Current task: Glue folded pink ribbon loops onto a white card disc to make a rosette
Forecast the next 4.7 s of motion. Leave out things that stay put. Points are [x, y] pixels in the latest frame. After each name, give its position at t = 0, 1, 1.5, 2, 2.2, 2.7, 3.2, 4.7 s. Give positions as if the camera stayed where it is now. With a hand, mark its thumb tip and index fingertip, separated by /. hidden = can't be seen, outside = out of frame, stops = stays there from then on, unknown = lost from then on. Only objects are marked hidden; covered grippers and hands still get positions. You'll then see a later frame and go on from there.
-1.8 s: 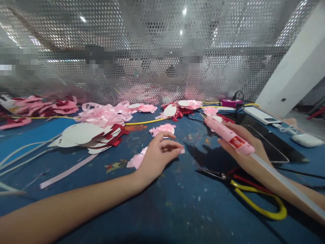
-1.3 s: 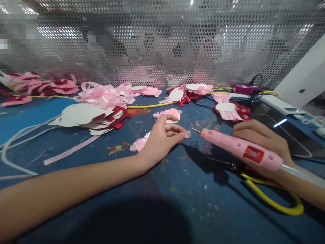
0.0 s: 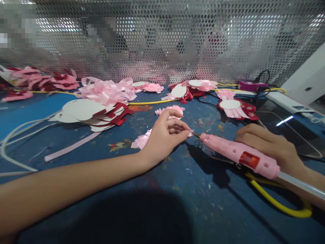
pink hot glue gun: [240, 154] [234, 128] [209, 138] stops
short pink ribbon piece: [190, 133] [195, 137] [208, 158] [211, 161] [213, 158] [212, 162] [214, 168] hidden
left hand: [193, 133]/[181, 119] [198, 137]/[185, 121] [206, 155]/[198, 138] [211, 160]/[203, 143] [204, 158]/[203, 142] [208, 163]/[206, 145] [205, 167]/[214, 159] [207, 178]/[213, 186]
right hand: [242, 149]/[239, 152] [247, 150]/[256, 154] [220, 159]/[217, 155] [219, 163]/[214, 166] [221, 163]/[218, 166] [220, 164]/[217, 168] [219, 169]/[218, 173] [219, 182]/[227, 195]

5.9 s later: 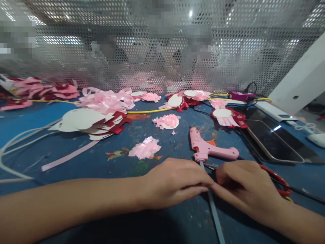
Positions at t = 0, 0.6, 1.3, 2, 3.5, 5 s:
pink hot glue gun: [203, 148] [203, 148] [203, 148] [203, 148] [203, 148] [224, 135]
short pink ribbon piece: hidden hidden hidden hidden [183, 139] [178, 133]
left hand: [206, 190]/[215, 189] [167, 123]/[169, 120] [149, 113]/[151, 110] [149, 118]/[153, 117] [176, 139]/[173, 135] [181, 132]/[178, 133]
right hand: [210, 180]/[223, 187] [206, 177]/[222, 186] [207, 177]/[224, 187] [179, 205]/[170, 174] [220, 151]/[184, 145] [221, 148]/[220, 137]

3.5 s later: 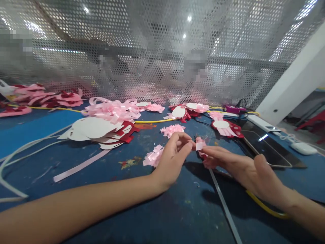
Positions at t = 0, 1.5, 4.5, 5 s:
pink hot glue gun: [204, 152] [231, 143] hidden [231, 133]
short pink ribbon piece: [199, 146] [191, 141] [194, 144] [204, 157]
left hand: [194, 145]/[190, 142] [195, 140]/[191, 141] [197, 144]/[194, 145] [207, 157]/[203, 158]
right hand: [231, 155]/[199, 151] [229, 153]/[228, 144] unknown

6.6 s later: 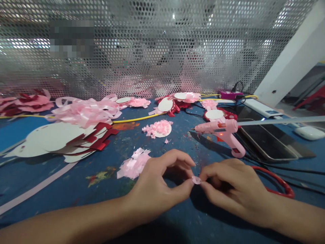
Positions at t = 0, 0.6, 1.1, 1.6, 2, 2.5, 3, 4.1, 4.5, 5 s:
short pink ribbon piece: [196, 180] [197, 184] [199, 188] hidden hidden hidden hidden hidden hidden hidden
left hand: [194, 182]/[194, 169] [188, 189]/[196, 184] [192, 187]/[196, 179] [201, 195]/[212, 181] [202, 196]/[209, 192] [152, 125]/[156, 125] [153, 132]/[156, 122] [146, 125]/[147, 118] [145, 129]/[148, 122] [139, 123]/[142, 118]
right hand: [203, 180]/[202, 186] [206, 189]/[206, 200] [205, 185]/[206, 197] [203, 179]/[211, 181] [201, 186]/[212, 197] [198, 189]/[208, 199] [197, 190]/[207, 199] [194, 191]/[204, 199] [153, 165]/[154, 161] [146, 141]/[141, 133]

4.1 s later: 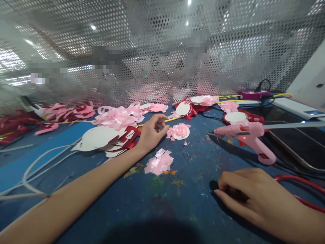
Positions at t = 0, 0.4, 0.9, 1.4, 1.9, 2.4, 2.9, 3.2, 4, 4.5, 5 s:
white card disc with pink ribbon loops: [179, 131] [179, 131] [179, 131] [179, 131] [179, 131] [175, 134] [171, 136] [169, 138] [186, 171] [207, 212] [218, 230]
small folded pink ribbon loop: [185, 143] [185, 143] [185, 143] [185, 143] [185, 143] [185, 143] [185, 143] [185, 143] [185, 143] [185, 143] [197, 180]
left hand: [168, 127]/[168, 120] [167, 130]/[170, 124] [161, 125]/[164, 120] [154, 118]/[157, 118] [158, 119]/[161, 121] [157, 116]/[167, 116] [152, 116]/[164, 118] [148, 118]/[152, 121] [158, 120]/[163, 127] [162, 123]/[166, 130] [176, 132]/[177, 138]
right hand: [216, 190]/[226, 199] [176, 162]/[176, 159] [168, 141]/[163, 133] [159, 140]/[160, 129] [161, 138]/[167, 123] [162, 136]/[162, 123] [160, 136]/[162, 128] [160, 145]/[158, 135] [177, 143]/[178, 141] [191, 215]/[190, 213] [185, 151]/[182, 143]

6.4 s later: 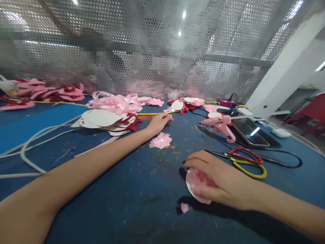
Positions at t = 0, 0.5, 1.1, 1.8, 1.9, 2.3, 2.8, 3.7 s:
white card disc with pink ribbon loops: [200, 184] [197, 180] [202, 171] [202, 171] [202, 171] [201, 178] [199, 178] [198, 169]
right hand: [191, 191]/[182, 171] [188, 191]/[183, 176] [181, 208]/[178, 204] [198, 217]/[187, 217] [200, 198]/[192, 194] [203, 193]/[194, 159] [202, 197]/[187, 160] [203, 182]/[194, 149]

